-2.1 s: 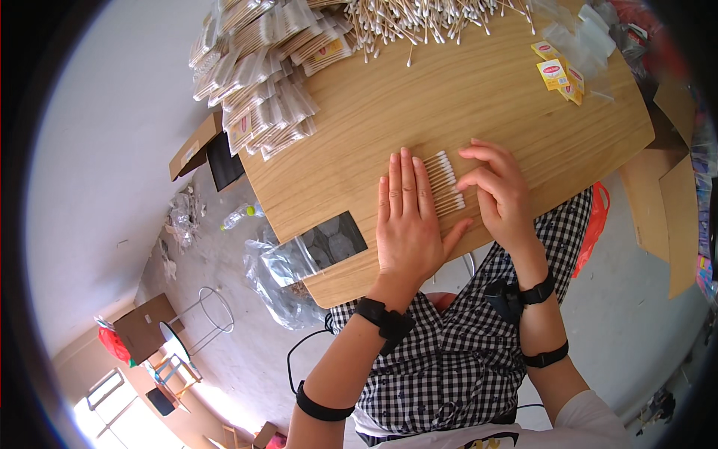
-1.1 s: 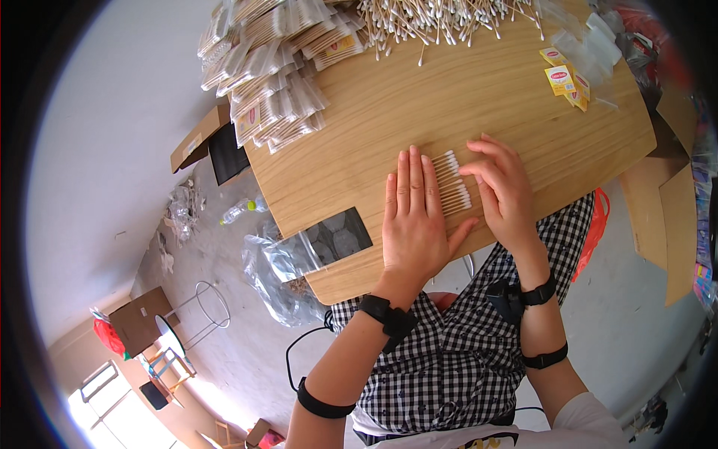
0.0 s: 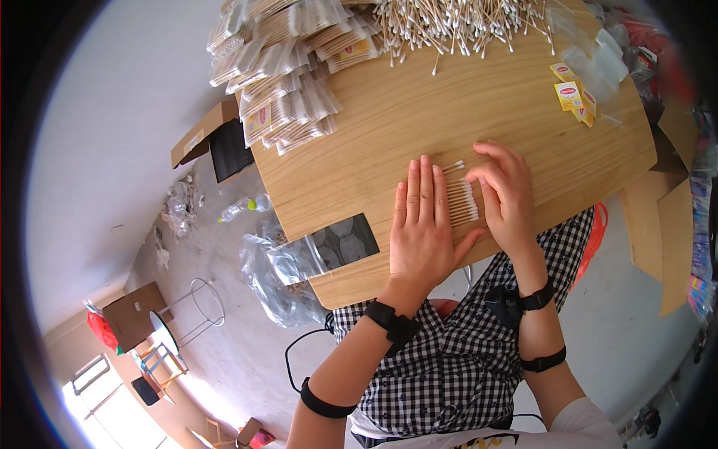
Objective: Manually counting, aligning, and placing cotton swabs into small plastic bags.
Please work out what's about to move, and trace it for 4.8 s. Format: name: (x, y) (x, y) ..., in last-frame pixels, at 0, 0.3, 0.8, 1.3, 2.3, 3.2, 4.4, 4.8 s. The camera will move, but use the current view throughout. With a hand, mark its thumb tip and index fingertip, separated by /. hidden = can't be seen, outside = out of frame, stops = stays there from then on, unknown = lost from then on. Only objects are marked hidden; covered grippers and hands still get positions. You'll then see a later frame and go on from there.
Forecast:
aligned row of cotton swabs: (451, 203) (448, 206) (442, 212) (438, 217) (340, 246) (328, 248) (322, 250) (322, 251)
small clear plastic bag: (297, 262) (297, 262) (297, 262) (297, 262) (314, 250) (324, 250) stops
pair of cotton swabs: (451, 168) (455, 171) (470, 150) stops
right hand: (483, 176)/(473, 173) (472, 170)/(472, 168) (477, 169)/(480, 136) (429, 194)/(424, 149) (354, 208)/(332, 176) (333, 215)/(317, 183) (557, 105)/(568, 85) (568, 99)/(580, 94)

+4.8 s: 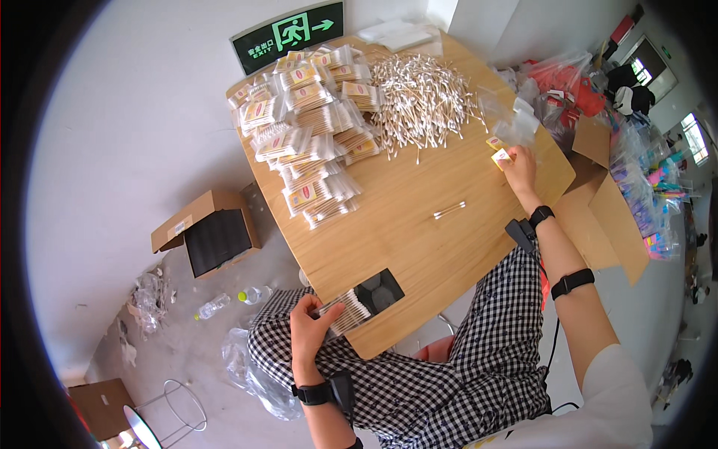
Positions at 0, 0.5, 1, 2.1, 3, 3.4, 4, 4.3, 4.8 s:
yellow label card: (501, 158) (406, 275) (374, 295) (355, 299) (343, 308) (347, 307) (346, 308) (339, 311) (337, 313)
left hand: (340, 306)/(321, 313) (342, 303)/(328, 310) (351, 310)/(340, 306) (353, 309)/(340, 306) (352, 309)/(339, 304) (352, 309)/(339, 303) (342, 300)/(335, 304) (325, 296)/(329, 310) (323, 295)/(329, 311)
right hand: (499, 160)/(507, 154) (407, 276)/(405, 270) (383, 283)/(394, 279) (363, 290)/(372, 282) (363, 305)/(364, 296) (375, 304)/(369, 296) (382, 277)/(371, 270) (375, 283)/(356, 262) (374, 286)/(356, 262)

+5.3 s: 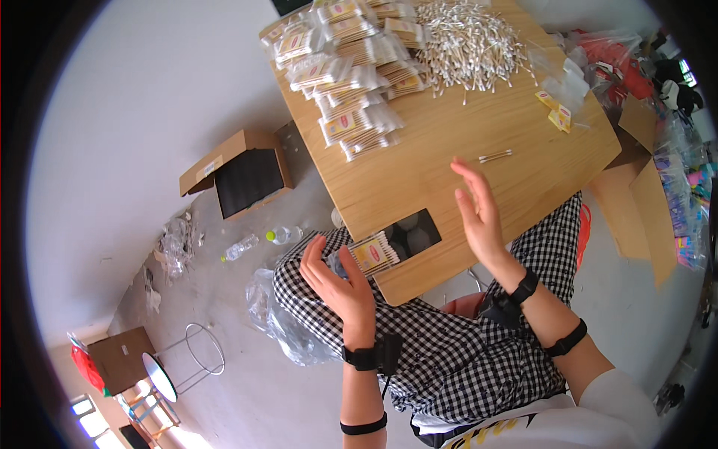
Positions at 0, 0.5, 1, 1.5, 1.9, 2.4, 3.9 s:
pair of cotton swabs: (495, 156) (490, 167) (493, 174) (496, 171) hidden hidden hidden
handful of cotton swabs: hidden hidden (509, 58) (507, 101) (477, 141) (469, 153) (480, 157)
left hand: (341, 249)/(324, 240) (475, 183)/(472, 172) (471, 192)/(470, 186) (474, 190)/(473, 184) (475, 188)/(475, 184) (461, 181)/(465, 173) (471, 176)/(459, 140)
right hand: (452, 194)/(452, 167) (490, 170)/(491, 161) (509, 58)/(508, 49) (505, 109)/(510, 105) (484, 168)/(483, 151) (479, 154)/(462, 134) (547, 194)/(556, 148)

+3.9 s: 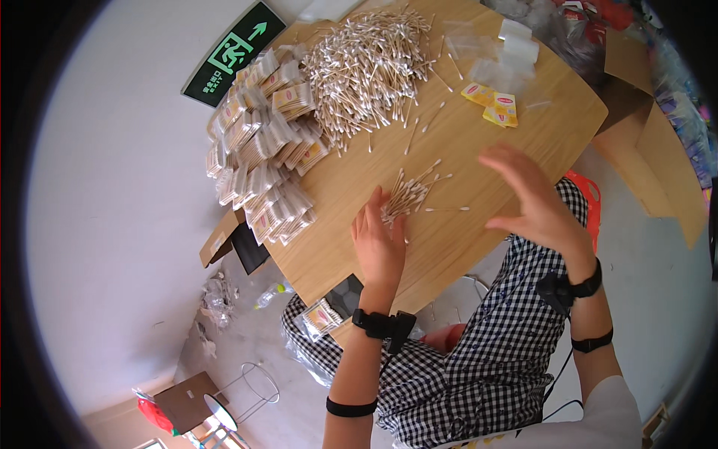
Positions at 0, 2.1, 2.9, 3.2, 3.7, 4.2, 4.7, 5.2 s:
handful of cotton swabs: (407, 196) (398, 201) (407, 197) (412, 213) (403, 224) (398, 221) (394, 217) (404, 222)
left hand: (404, 218)/(376, 189) (436, 217)/(428, 213) (404, 214)/(396, 193) (403, 229)/(403, 213) (401, 250)/(376, 231) (390, 251)/(384, 251) (392, 271)/(389, 269) (433, 233)/(388, 203)
right hand: (492, 217)/(486, 160) (602, 195)/(599, 190) (440, 185)/(437, 178) (465, 159)/(467, 158) (419, 230)/(409, 213) (418, 220)/(413, 210) (414, 211)/(412, 206) (433, 175)/(425, 156)

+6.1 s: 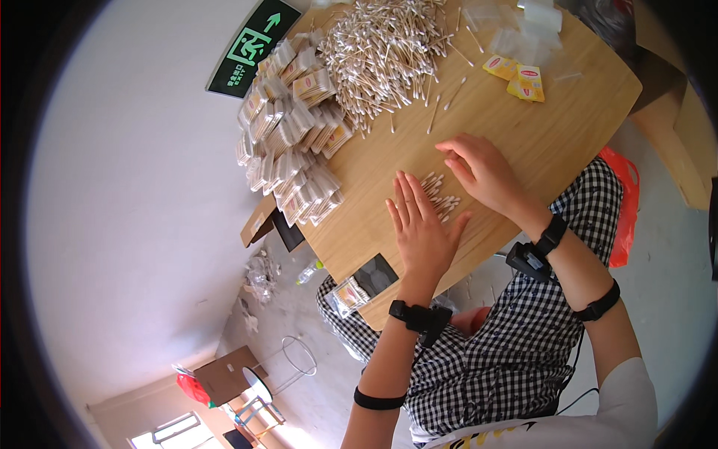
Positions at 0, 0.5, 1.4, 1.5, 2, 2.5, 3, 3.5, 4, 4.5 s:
handful of cotton swabs: (433, 200) (418, 182) (429, 193) (429, 196) (426, 175) (435, 206) (429, 213) (428, 216) (429, 218) (425, 228)
left hand: (471, 213)/(411, 177) (454, 194)/(390, 163) (462, 206)/(400, 170) (463, 209)/(399, 175) (462, 190)/(399, 154) (472, 224)/(413, 189) (414, 219)/(412, 209) (413, 212)/(412, 205) (408, 218)/(406, 213) (382, 213)/(369, 198)
right hand: (451, 160)/(443, 148) (446, 165)/(438, 152) (457, 170)/(447, 154) (458, 170)/(447, 155) (458, 171)/(447, 156) (458, 171)/(446, 155) (444, 200)/(432, 192) (444, 203)/(444, 198) (447, 203)/(448, 197) (441, 215)/(440, 210)

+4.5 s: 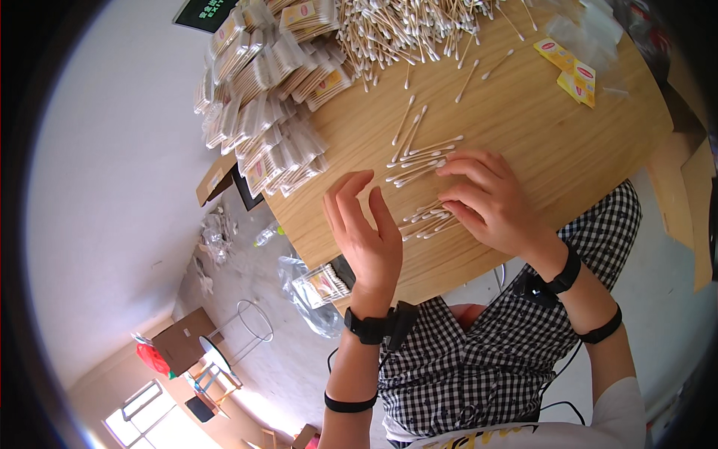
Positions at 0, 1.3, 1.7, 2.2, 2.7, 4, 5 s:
handful of cotton swabs: (433, 219) (452, 226) (450, 201) (442, 211) (437, 215) (432, 213) hidden
small cluster of cotton swabs: (415, 169) (414, 150) stops
left hand: (379, 191)/(366, 171) (495, 258)/(443, 208) (490, 236)/(429, 179) (387, 246)/(364, 199) (378, 236)/(363, 188) (366, 246)/(364, 204) unknown
right hand: (453, 204)/(456, 200) (485, 226)/(473, 194) (469, 213)/(464, 163) (491, 172)/(467, 145) (488, 167)/(457, 139) (497, 188)/(459, 149) (454, 190)/(458, 186)

